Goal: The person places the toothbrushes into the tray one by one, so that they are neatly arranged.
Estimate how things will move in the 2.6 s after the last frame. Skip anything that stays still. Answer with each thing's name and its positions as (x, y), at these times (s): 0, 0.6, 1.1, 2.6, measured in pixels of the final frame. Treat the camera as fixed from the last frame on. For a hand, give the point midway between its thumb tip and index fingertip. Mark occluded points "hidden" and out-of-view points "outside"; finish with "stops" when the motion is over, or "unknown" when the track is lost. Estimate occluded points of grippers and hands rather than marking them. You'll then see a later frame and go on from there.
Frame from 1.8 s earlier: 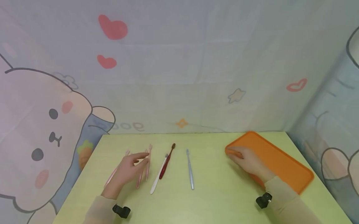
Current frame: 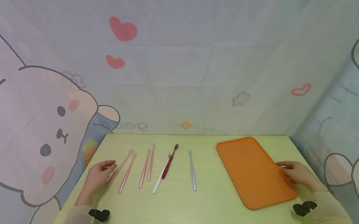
orange tray: (256, 172) (238, 170) stops
left hand: (119, 160) (121, 164) (123, 167) (123, 165)
right hand: (271, 163) (256, 168) stops

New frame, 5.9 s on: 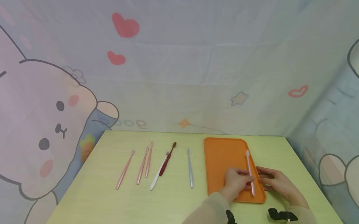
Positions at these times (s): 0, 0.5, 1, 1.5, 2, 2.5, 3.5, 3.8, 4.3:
left hand: (247, 172) (250, 172) (250, 174) (251, 175) (251, 176) (251, 176) (250, 175) (246, 171) (231, 165)

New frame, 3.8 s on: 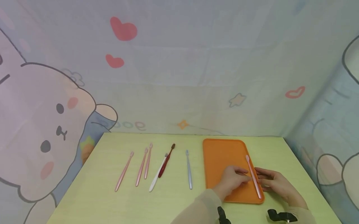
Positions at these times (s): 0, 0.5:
left hand: (244, 171) (229, 165)

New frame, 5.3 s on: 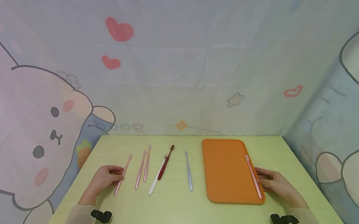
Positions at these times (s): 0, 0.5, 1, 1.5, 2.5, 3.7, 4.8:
pink toothbrush: (123, 174) (124, 175) (124, 174) (125, 174) (123, 172) (135, 164) (158, 164)
left hand: (126, 169) (127, 170) (128, 170) (128, 170) (126, 168) (137, 159) (159, 160)

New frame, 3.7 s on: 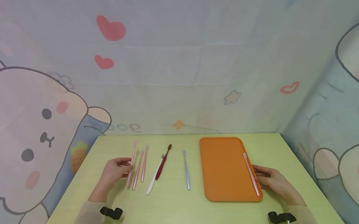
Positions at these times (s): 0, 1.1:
pink toothbrush: (132, 165) (156, 164)
left hand: (134, 160) (157, 160)

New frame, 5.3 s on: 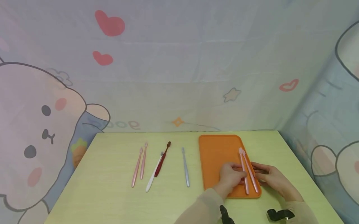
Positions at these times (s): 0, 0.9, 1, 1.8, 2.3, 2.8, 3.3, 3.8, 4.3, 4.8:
left hand: (240, 166) (242, 168) (242, 168) (242, 168) (242, 168) (241, 167) (237, 165) (228, 161) (212, 155) (201, 151)

